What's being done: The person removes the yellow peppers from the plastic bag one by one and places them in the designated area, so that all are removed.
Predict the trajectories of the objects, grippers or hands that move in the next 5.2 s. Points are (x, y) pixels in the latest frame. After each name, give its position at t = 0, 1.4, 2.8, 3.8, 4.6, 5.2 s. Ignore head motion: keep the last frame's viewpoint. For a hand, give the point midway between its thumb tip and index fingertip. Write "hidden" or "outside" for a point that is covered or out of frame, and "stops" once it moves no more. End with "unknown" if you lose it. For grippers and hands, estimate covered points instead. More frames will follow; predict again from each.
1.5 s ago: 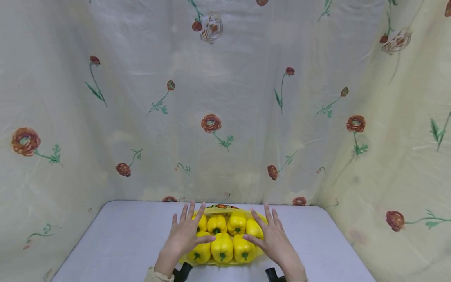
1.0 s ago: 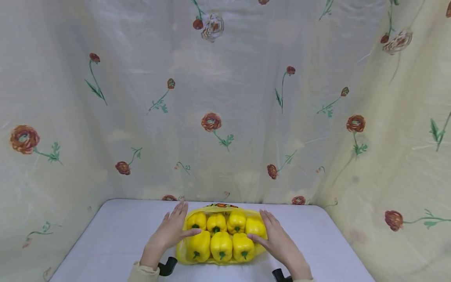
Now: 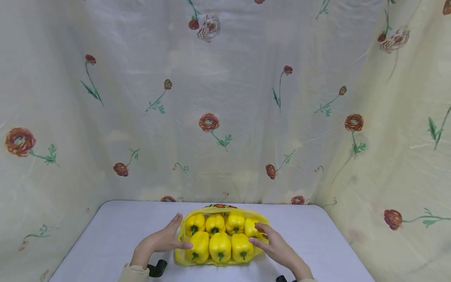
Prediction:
right hand: (255, 224) (245, 229) (241, 237) (242, 237) (243, 236) (244, 233)

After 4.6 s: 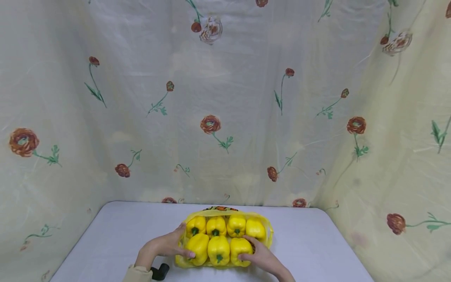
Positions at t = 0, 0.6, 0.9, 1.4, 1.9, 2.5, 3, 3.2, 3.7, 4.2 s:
yellow bell pepper: (241, 251) (243, 249) (244, 247) (247, 245) (254, 242) (264, 243) (277, 238) (282, 237) (292, 235) (295, 236)
right hand: (243, 239) (244, 235) (246, 234) (248, 232) (254, 230) (263, 230) (275, 227) (280, 224) (291, 223) (295, 223)

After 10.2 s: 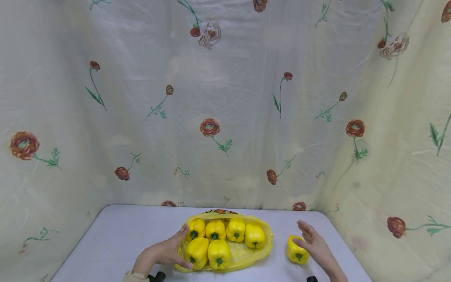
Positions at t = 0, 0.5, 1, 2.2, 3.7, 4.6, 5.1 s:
right hand: (295, 222) (285, 221) (276, 222) (250, 231) (235, 235) (229, 236) (226, 237)

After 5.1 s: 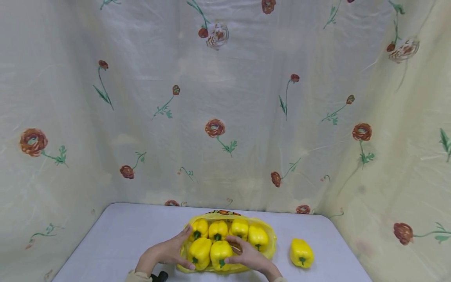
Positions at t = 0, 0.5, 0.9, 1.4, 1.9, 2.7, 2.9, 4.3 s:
yellow bell pepper: (221, 255) (221, 256) (221, 258) (222, 258) (223, 258) (224, 257) (227, 257) (251, 251)
right hand: (230, 238) (229, 241) (228, 244) (229, 244) (230, 245) (231, 244) (233, 244) (255, 240)

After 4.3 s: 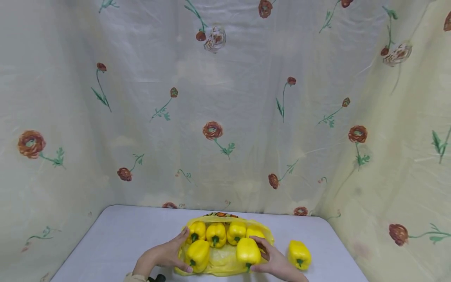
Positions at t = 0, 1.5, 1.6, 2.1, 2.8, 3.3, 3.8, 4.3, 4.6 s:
yellow bell pepper: (248, 253) (307, 242) (311, 243) (323, 249) (326, 256) (324, 261) (323, 264) stops
right hand: (252, 241) (308, 232) (312, 232) (324, 237) (326, 244) (324, 249) (323, 251) stops

